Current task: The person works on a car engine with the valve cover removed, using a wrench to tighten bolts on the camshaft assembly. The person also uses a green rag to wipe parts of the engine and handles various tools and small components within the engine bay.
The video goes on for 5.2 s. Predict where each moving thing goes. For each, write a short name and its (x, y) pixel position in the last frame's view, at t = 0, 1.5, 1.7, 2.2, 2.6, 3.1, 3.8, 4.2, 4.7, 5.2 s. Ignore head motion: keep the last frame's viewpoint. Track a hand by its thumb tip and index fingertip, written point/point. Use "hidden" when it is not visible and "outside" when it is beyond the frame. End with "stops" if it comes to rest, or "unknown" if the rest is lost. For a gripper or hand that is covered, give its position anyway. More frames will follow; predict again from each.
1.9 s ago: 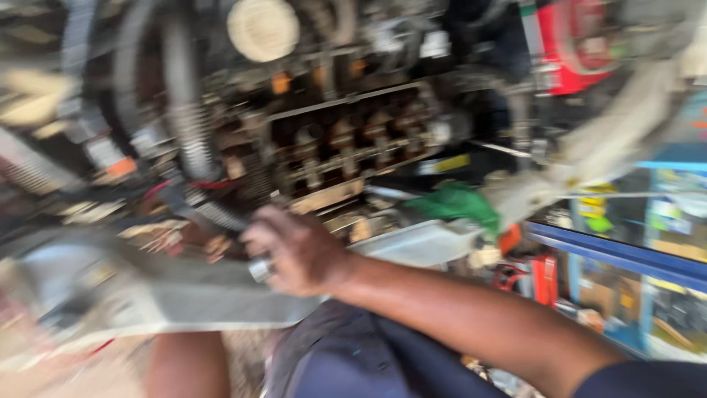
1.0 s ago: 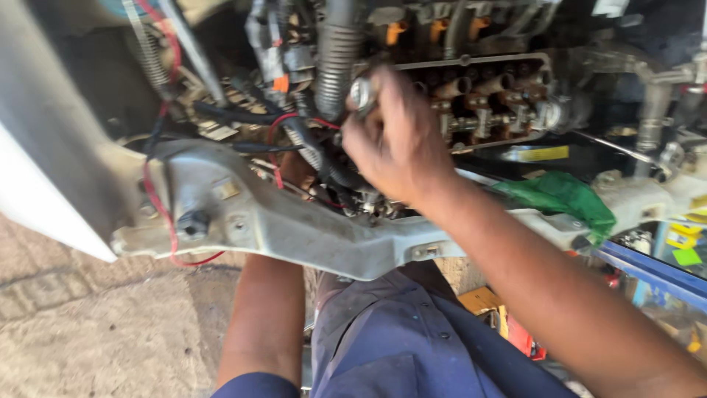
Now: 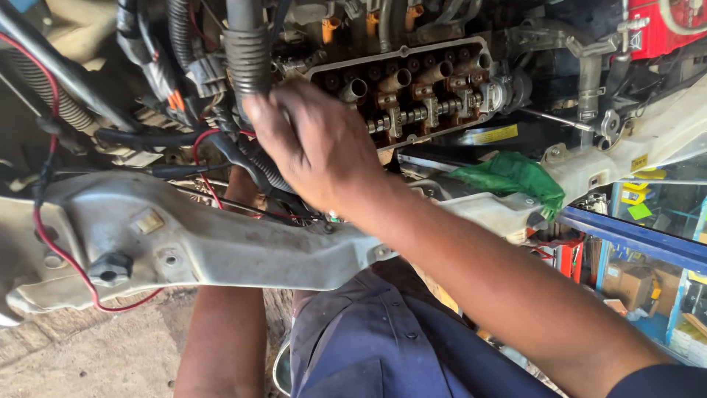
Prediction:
long metal wrench with chrome socket end: hidden (307, 211) (306, 197) (308, 198) (309, 199) (309, 201) (308, 204) (301, 110) (295, 171) (315, 207)
left hand: (250, 167)/(261, 150) (258, 135)/(281, 136) (257, 142)/(277, 138) (263, 169)/(264, 156) (272, 170)/(272, 168) (271, 189)/(275, 181) (279, 157)/(285, 145) (276, 172)/(273, 148) (259, 131)/(281, 126) (291, 169)/(293, 154)
right hand: (255, 111)/(270, 122) (294, 266)/(314, 266) (305, 258)/(320, 256) (243, 139)/(266, 157) (306, 264)/(317, 259) (262, 142)/(280, 158) (302, 295)/(315, 286) (266, 81)/(282, 96) (272, 198)/(295, 210) (305, 288)/(332, 281)

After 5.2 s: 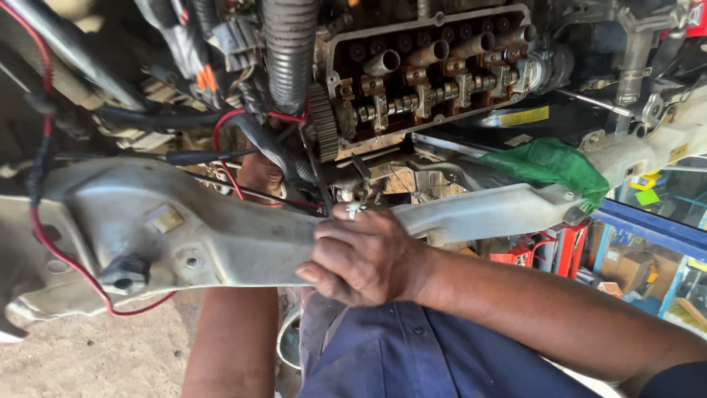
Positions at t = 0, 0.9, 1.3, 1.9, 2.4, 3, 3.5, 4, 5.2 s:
long metal wrench with chrome socket end: (321, 186) (319, 194) (349, 192) (317, 203) (318, 188) (310, 174) hidden hidden hidden
left hand: (293, 147)/(295, 130) (254, 148)/(271, 148) (261, 145)/(276, 141) (267, 147)/(282, 143) (265, 153)/(280, 150) (260, 160)/(276, 161) (288, 169)/(298, 163) (275, 147)/(281, 137) (286, 140)/(291, 119)
right hand: (309, 274)/(339, 267) (305, 291)/(330, 276) (353, 262)/(365, 263) (302, 292)/(337, 282) (312, 287)/(346, 273) (288, 249)/(330, 246) (240, 144)/(267, 158) (272, 97)/(286, 106) (219, 137)/(249, 139)

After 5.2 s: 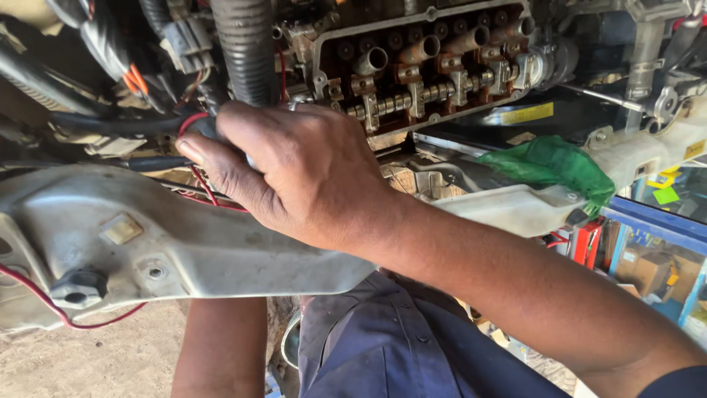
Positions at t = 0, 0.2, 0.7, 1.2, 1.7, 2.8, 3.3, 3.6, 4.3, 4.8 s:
long metal wrench with chrome socket end: hidden (315, 163) (324, 196) (319, 158) (309, 86) hidden (305, 214) (305, 212) (305, 209) (259, 155)
left hand: (283, 144)/(288, 122) (281, 146)/(287, 125) (279, 141)/(286, 123) (262, 146)/(271, 129) (251, 141)/(261, 127) (246, 125)/(271, 112) (289, 131)/(289, 118) (282, 137)/(276, 121) (272, 134)/(273, 113) (277, 140)/(267, 116)
right hand: (194, 157)/(231, 155) (292, 213)/(320, 216) (316, 307)/(344, 287) (246, 103)/(264, 114) (255, 80)/(288, 83) (227, 92)/(259, 104) (311, 278)/(325, 274) (264, 117)/(281, 115) (324, 286)/(321, 270) (231, 139)/(229, 114)

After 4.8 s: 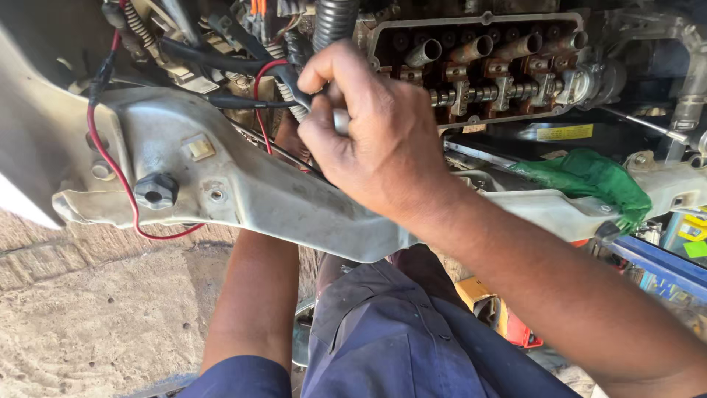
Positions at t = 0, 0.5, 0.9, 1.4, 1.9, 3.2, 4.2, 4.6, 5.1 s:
long metal wrench with chrome socket end: (340, 119) (359, 176) (355, 175) (350, 175) (361, 142) (356, 162) (384, 170) (385, 94) (364, 170)
left hand: (320, 128)/(314, 104) (291, 94)/(326, 92) (296, 125)/(313, 113) (301, 112)/(317, 103) (304, 112)/(318, 107) (296, 101)/(317, 96) (312, 124)/(318, 111) (313, 128)/(320, 119) (322, 115)/(325, 108)
right hand: (320, 102)/(324, 80) (336, 240)/(355, 238) (344, 47)/(358, 64) (337, 237)/(355, 232) (345, 190)/(362, 176) (333, 232)/(353, 222) (353, 260)/(367, 245) (304, 124)/(333, 133) (338, 250)/(355, 236)

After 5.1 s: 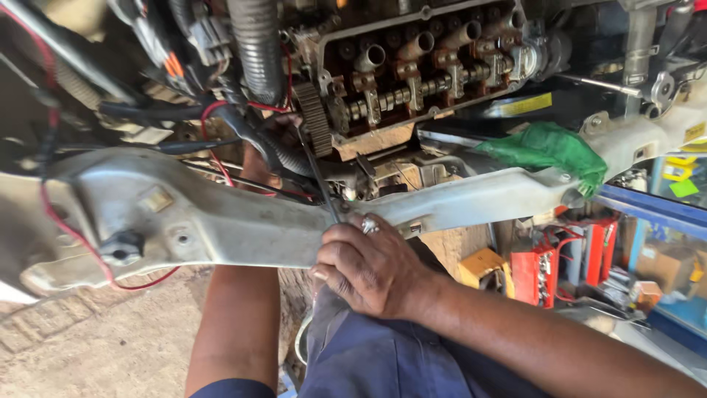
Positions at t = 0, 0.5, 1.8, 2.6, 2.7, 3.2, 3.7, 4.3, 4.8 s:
long metal wrench with chrome socket end: (323, 186) (390, 190) stops
T-handle socket wrench: (602, 85) (602, 85) hidden (618, 94) (628, 98) outside outside outside (661, 11)
left hand: (292, 129)/(295, 122) (226, 175)/(222, 154) (320, 295)/(295, 282) (377, 285)/(367, 274) (440, 264)/(431, 248) outside (639, 28)/(626, 8) (597, 24)/(609, 10) (627, 32)/(616, 16)
right hand: (309, 267)/(322, 251) (606, 118)/(629, 99) (578, 72)/(565, 80) (659, 134)/(650, 144) (661, 158)/(655, 166) outside outside outside outside

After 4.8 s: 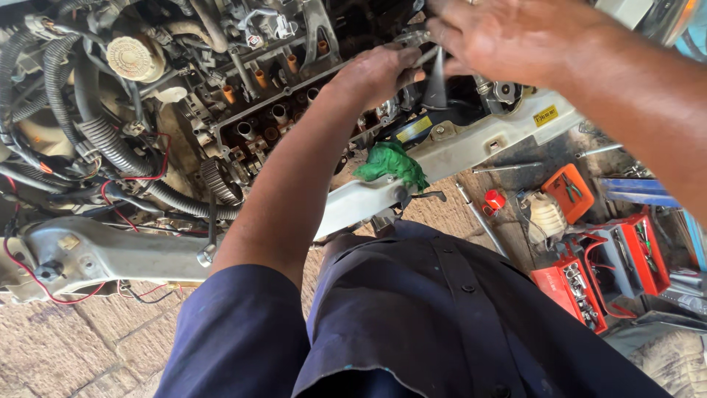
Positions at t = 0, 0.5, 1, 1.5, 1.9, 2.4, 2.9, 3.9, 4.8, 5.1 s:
T-handle socket wrench: (429, 55) (430, 57) (425, 64) (420, 45) (413, 53) (417, 55) (432, 59) (421, 69) (409, 31) (407, 41)
left hand: (423, 73)/(416, 63) (426, 70)/(422, 57) (415, 77)/(424, 60) (414, 67)/(417, 55) (419, 74)/(415, 62) (419, 76)/(416, 67) (423, 83)/(415, 76) (419, 89)/(416, 79) (424, 44)/(415, 30) (424, 43)/(416, 34)
right hand: (433, 41)/(458, 20) (445, 66)/(453, 11) (425, 46)/(451, 42) (410, 31)/(427, 38) (422, 54)/(423, 35) (435, 55)/(432, 39) (467, 54)/(425, 19) (411, 82)/(438, 70) (419, 28)/(413, 9) (425, 28)/(409, 19)

